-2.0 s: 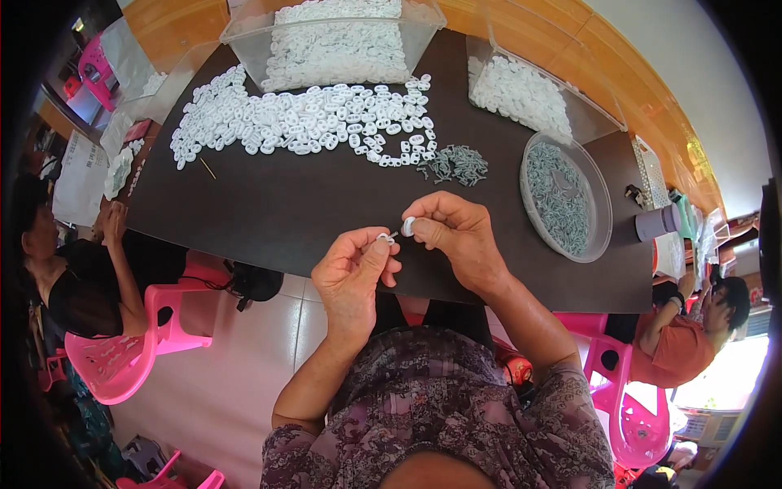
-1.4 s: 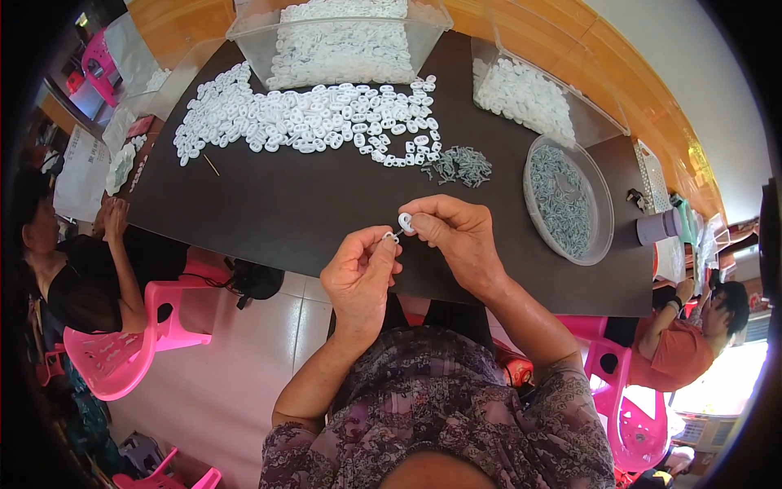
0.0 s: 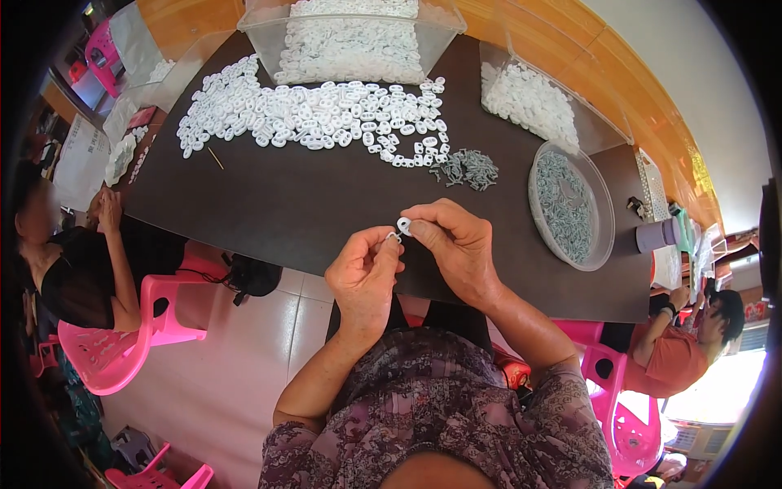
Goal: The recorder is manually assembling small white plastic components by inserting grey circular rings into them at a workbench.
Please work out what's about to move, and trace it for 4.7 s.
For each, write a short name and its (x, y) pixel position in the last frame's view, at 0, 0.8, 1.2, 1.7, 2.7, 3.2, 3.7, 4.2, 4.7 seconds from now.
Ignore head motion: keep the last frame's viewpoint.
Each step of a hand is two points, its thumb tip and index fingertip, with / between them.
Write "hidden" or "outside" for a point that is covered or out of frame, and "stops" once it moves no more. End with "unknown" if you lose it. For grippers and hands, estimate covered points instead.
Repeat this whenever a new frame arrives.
white oval plastic piece: (393, 237) (394, 240) (397, 239) (393, 231) (413, 208) (398, 210) (398, 211) hidden hidden
white oval plastic piece: (404, 226) (400, 232) (402, 231) (404, 222) (419, 207) (408, 198) (409, 198) (406, 200) (402, 201)
left hand: (392, 238)/(394, 233) (394, 244)/(391, 218) (396, 243)/(392, 217) (392, 234)/(392, 214) (412, 200)/(412, 206) (403, 194)/(402, 203) (403, 191)/(400, 202) (413, 209)/(414, 200) (390, 194)/(390, 198)
right hand: (416, 226)/(410, 216) (413, 232)/(405, 222) (417, 233)/(407, 221) (417, 224)/(413, 217) (421, 200)/(420, 197) (421, 202)/(418, 195) (429, 209)/(428, 196) (442, 207)/(439, 196) (451, 210)/(448, 201)

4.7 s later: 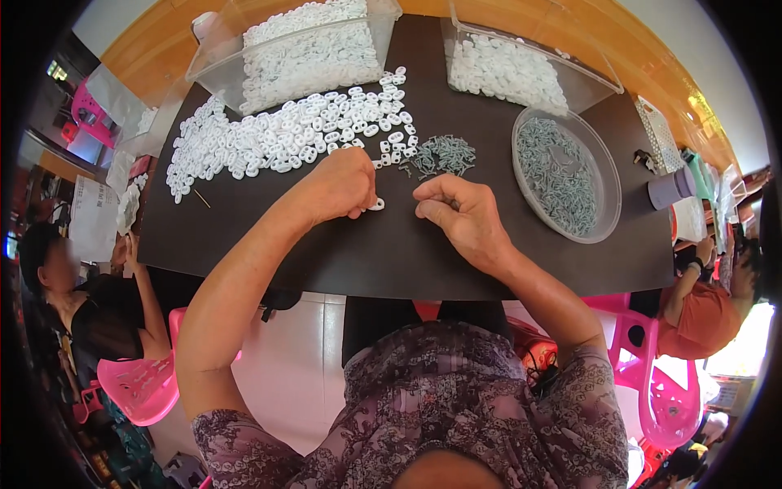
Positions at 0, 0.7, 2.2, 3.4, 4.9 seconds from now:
white oval plastic piece: (378, 204) (376, 203) (387, 202) (421, 217) (291, 250)
thin brass needle: (202, 198) (202, 198) (202, 198) (202, 198) (301, 224)
left hand: (364, 200)/(365, 203) (368, 196)/(360, 197) (380, 196)/(376, 207) (416, 214)/(417, 217) (282, 246)/(295, 251)
right hand: (427, 204)/(423, 195) (417, 212)/(413, 205) (400, 222)/(401, 208) (489, 155)/(487, 148) (327, 228)/(328, 220)

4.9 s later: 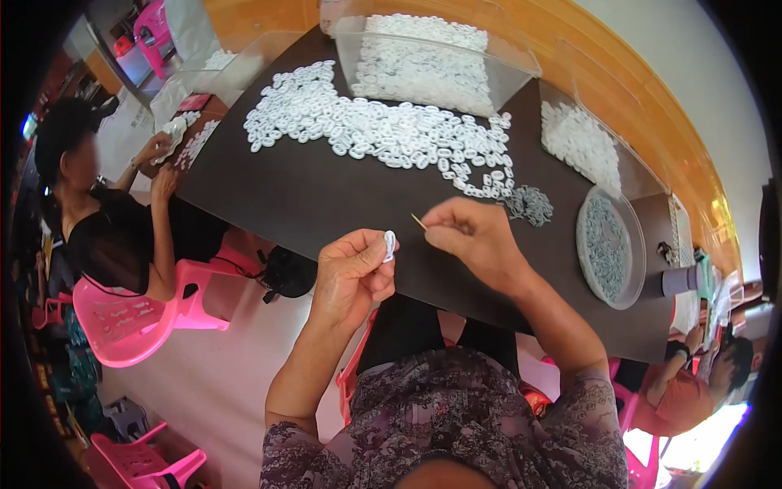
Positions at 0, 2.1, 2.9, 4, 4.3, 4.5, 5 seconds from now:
white oval plastic piece: (390, 243) (446, 248) (446, 248) (454, 242) (449, 236) (449, 238) (454, 243)
thin brass needle: (420, 222) (457, 257) (454, 260) (330, 148) (306, 150) stops
left hand: (383, 237)/(392, 245) (436, 241)/(445, 251) (434, 244)/(443, 253) (446, 241)/(445, 237) (443, 236)/(442, 233) (444, 236)/(441, 236) (448, 244)/(441, 241)
right hand: (431, 234)/(430, 226) (456, 266)/(459, 263) (455, 265)/(455, 261) (347, 150)/(344, 150) (330, 132)/(323, 132) (401, 139)/(399, 133) (425, 175)/(427, 173)

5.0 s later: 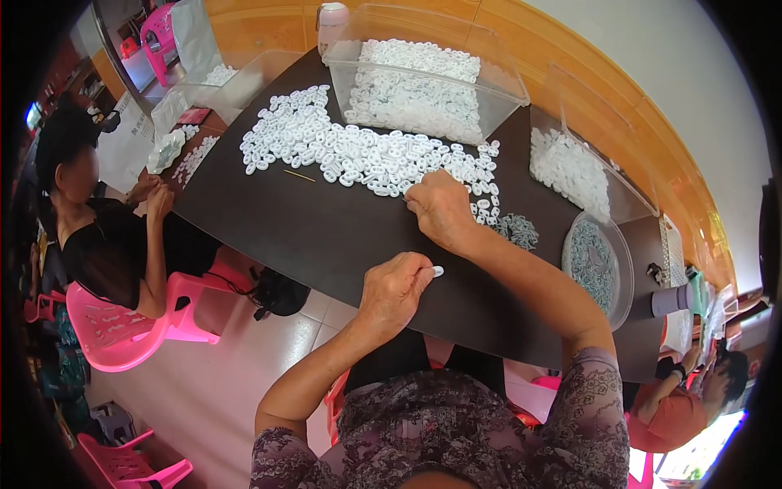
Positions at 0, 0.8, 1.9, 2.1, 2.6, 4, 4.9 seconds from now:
white oval plastic piece: hidden hidden (446, 288) (449, 295) (449, 300) (444, 305) (429, 294)
white oval plastic piece: (437, 271) (451, 264) (455, 246) stops
small grey connector pin: hidden hidden hidden (459, 297) (455, 302) hidden (436, 297)
left hand: (432, 272)/(425, 269) (448, 262)/(439, 259) (447, 287)/(448, 275) (447, 293)/(449, 281) (451, 301)/(452, 291) (440, 307)/(443, 297) (427, 297)/(429, 286)
right hand: (413, 203)/(415, 202) (455, 202)/(459, 201) (468, 296)/(468, 288) (466, 303)/(467, 290) (462, 307)/(466, 291) (451, 309)/(453, 294) (454, 291)/(457, 279)

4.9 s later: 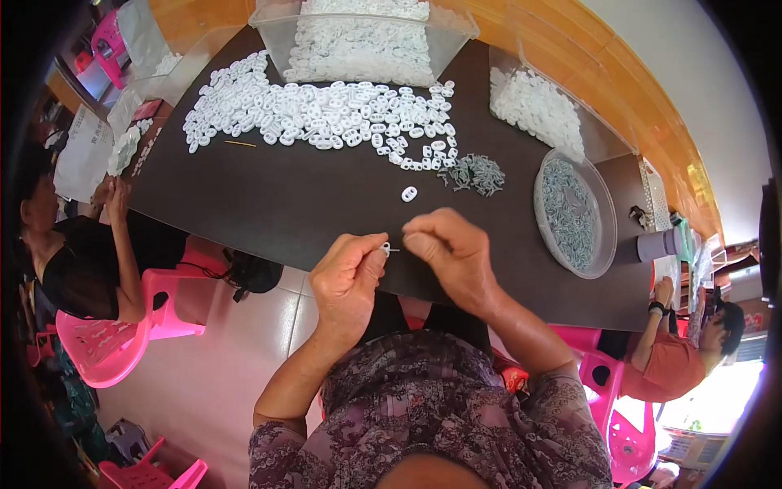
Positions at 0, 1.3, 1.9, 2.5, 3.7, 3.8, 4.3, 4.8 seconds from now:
white oval plastic piece: (409, 193) (407, 237) (399, 241) (397, 239) (391, 240) (392, 240) (396, 242) (402, 242)
left hand: (382, 252)/(384, 239) (386, 251)/(387, 234) (378, 250)/(380, 234) (377, 251)/(378, 238) (385, 250)/(379, 223) (386, 251)/(382, 226) (390, 250)/(391, 227) (396, 249)/(398, 226)
right hand: (414, 242)/(415, 229) (417, 239)/(407, 219) (406, 240)/(399, 224) (403, 242)/(399, 222) (403, 245)/(397, 232) (405, 244)/(397, 229) (409, 241)/(402, 233) (415, 245)/(409, 230)

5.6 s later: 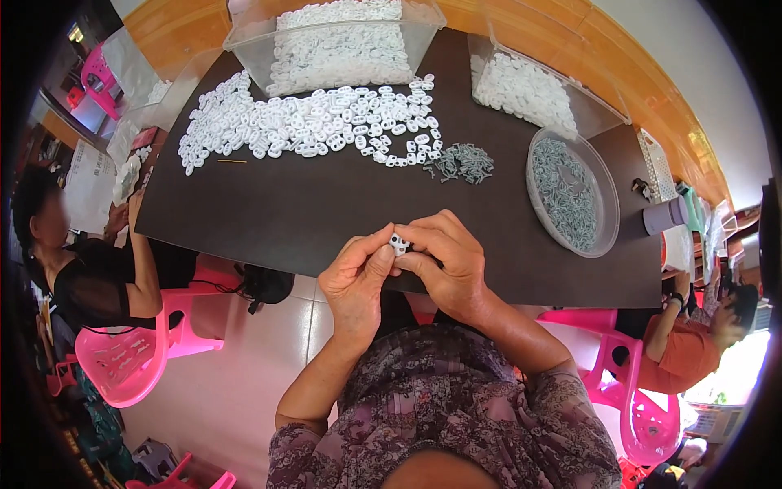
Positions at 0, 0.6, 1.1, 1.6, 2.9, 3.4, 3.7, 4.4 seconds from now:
white oval plastic piece: (396, 243) (391, 247) (387, 249) (386, 254) (384, 258) (381, 260) (377, 258) (375, 267)
white oval plastic piece: (401, 246) (399, 252) (393, 254) (394, 258) (391, 259) (387, 262) (384, 261) (383, 268)
left hand: (390, 249)/(391, 226) (385, 254)/(385, 234) (381, 255)/(381, 234) (379, 261)/(380, 244) (380, 267)/(378, 242) (373, 266)/(376, 246) (368, 264)/(369, 245) (369, 274)/(370, 255)
right hand: (408, 256)/(402, 230) (402, 266)/(397, 234) (397, 263)/(396, 237) (395, 266)/(396, 243) (404, 260)/(396, 247) (399, 262)/(390, 249) (388, 272)/(386, 245) (376, 283)/(386, 250)

